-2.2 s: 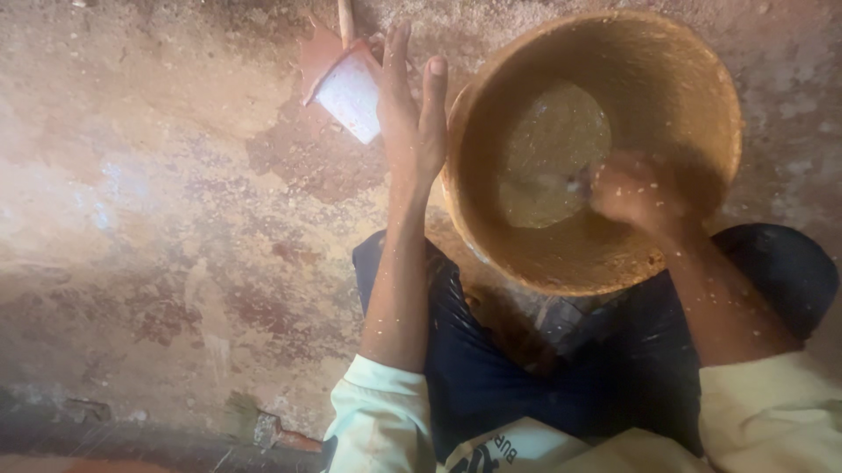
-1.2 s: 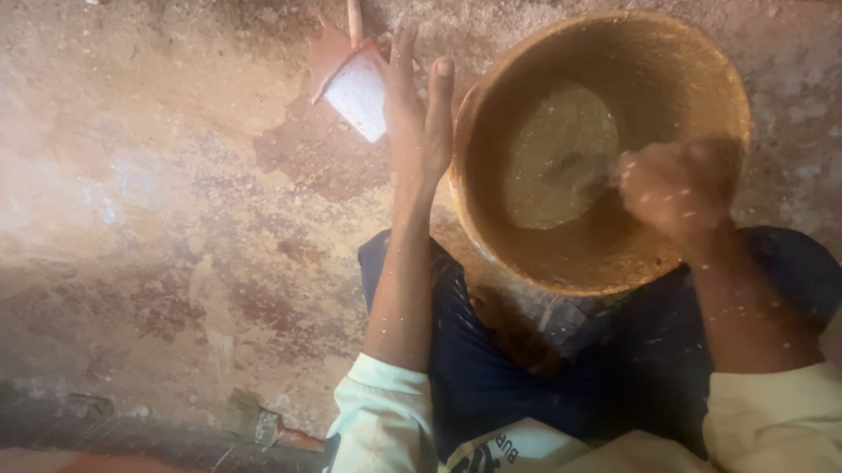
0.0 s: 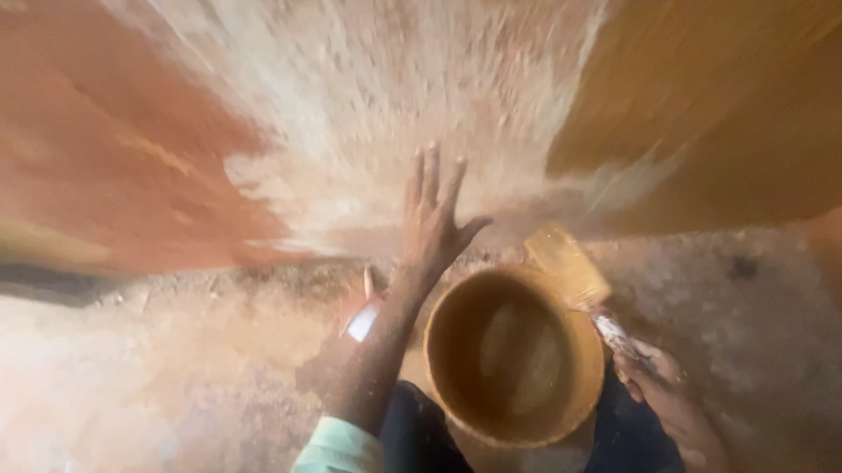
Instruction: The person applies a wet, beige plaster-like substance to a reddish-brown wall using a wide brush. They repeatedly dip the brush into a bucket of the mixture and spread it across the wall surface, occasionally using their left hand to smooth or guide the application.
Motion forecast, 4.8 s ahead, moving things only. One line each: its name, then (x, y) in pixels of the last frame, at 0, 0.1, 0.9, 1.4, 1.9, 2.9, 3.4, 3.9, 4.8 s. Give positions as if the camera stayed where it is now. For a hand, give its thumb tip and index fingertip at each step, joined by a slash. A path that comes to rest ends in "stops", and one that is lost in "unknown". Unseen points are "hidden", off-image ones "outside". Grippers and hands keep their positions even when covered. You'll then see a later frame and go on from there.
wide paint brush with red and white handle: (589, 300) (609, 272) (546, 202) (650, 60) (563, 188) (616, 83) (583, 105) (534, 229) (586, 68)
left hand: (483, 223)/(460, 163) (470, 179)/(478, 118) (429, 140)/(466, 95) (431, 139)/(467, 91) (428, 139)/(463, 89) (428, 142)/(461, 88) (432, 136)/(462, 86) stops
right hand: (614, 355)/(606, 351) (619, 342)/(610, 334) (557, 225)/(562, 229) (663, 145)/(654, 144) (583, 223)/(579, 228) (630, 164)/(627, 163) (613, 170)/(611, 166) (541, 230)/(552, 240) (595, 151)/(591, 146)

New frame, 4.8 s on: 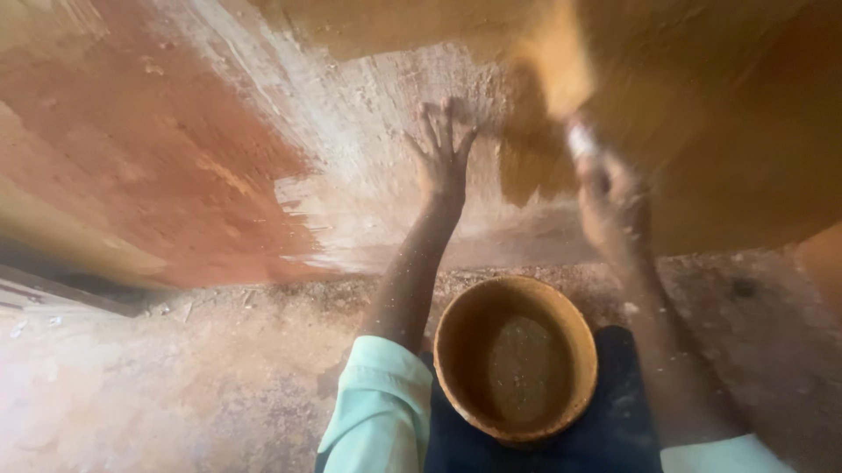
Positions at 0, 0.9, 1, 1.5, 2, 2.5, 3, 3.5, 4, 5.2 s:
wide paint brush with red and white handle: (572, 108) (549, 123) (525, 227) (591, 86) (571, 143) (561, 243) (563, 187) (642, 83) (589, 140) (595, 187)
right hand: (583, 176)/(582, 173) (574, 181)/(574, 189) (540, 238)/(545, 245) (585, 162)/(581, 156) (596, 188)/(583, 190) (556, 261)/(564, 264) (578, 225)/(582, 218) (631, 161)/(630, 156) (610, 198)/(609, 198) (612, 212)/(602, 207)

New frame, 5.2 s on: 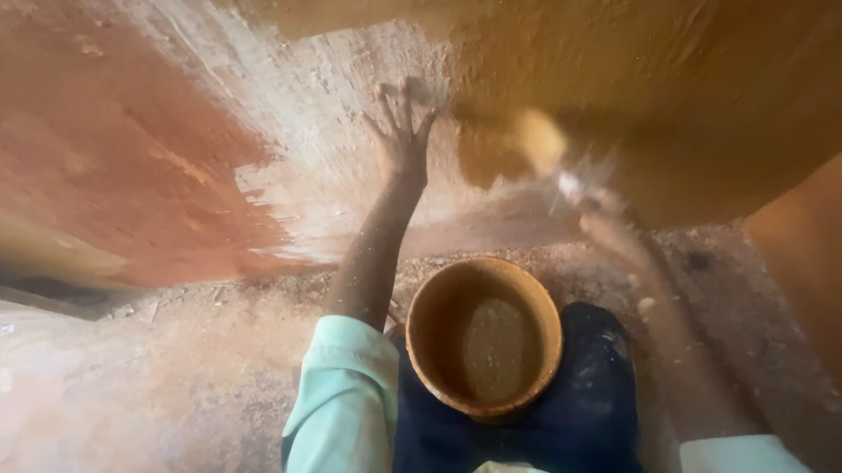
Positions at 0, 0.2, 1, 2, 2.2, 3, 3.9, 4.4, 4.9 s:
wide paint brush with red and white handle: (558, 168) (642, 55) (610, 290) (513, 330) (501, 342) (500, 331) (499, 325) (503, 366) (526, 320)
left hand: (412, 158)/(433, 109) (410, 158)/(431, 108) (436, 242)/(409, 193) (414, 310)/(401, 297) (415, 307)/(406, 295) (410, 309)/(402, 297) (397, 316)/(392, 303) (394, 314)/(393, 304) (380, 311)/(377, 300)
right hand: (574, 192)/(566, 188) (635, 129)/(632, 123) (648, 323)/(647, 337) (531, 347)/(537, 350) (522, 361)/(526, 364) (524, 353)/(526, 352) (520, 341)/(525, 342) (527, 369)/(528, 369) (551, 335)/(551, 332)

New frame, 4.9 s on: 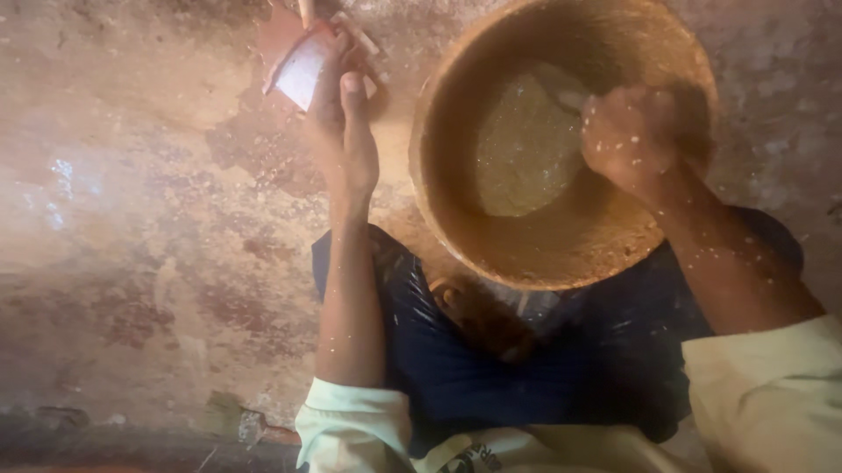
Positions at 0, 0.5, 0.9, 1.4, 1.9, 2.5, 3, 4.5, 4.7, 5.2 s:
wide paint brush with red and white handle: (572, 100) (534, 191) (553, 107) (518, 151) (616, 103) outside outside outside outside (604, 124)
left hand: (352, 75)/(341, 37) (364, 78)/(356, 35) (373, 75)/(364, 38) (375, 77)/(369, 43) outside outside outside outside outside outside
right hand: (603, 130)/(603, 126) (566, 193)/(557, 192) (580, 133)/(577, 128) (548, 156)/(540, 146) (653, 175)/(664, 135) outside (652, 14)/outside (787, 14)/(762, 11) (671, 27)/(652, 17) (667, 166)/(650, 138)

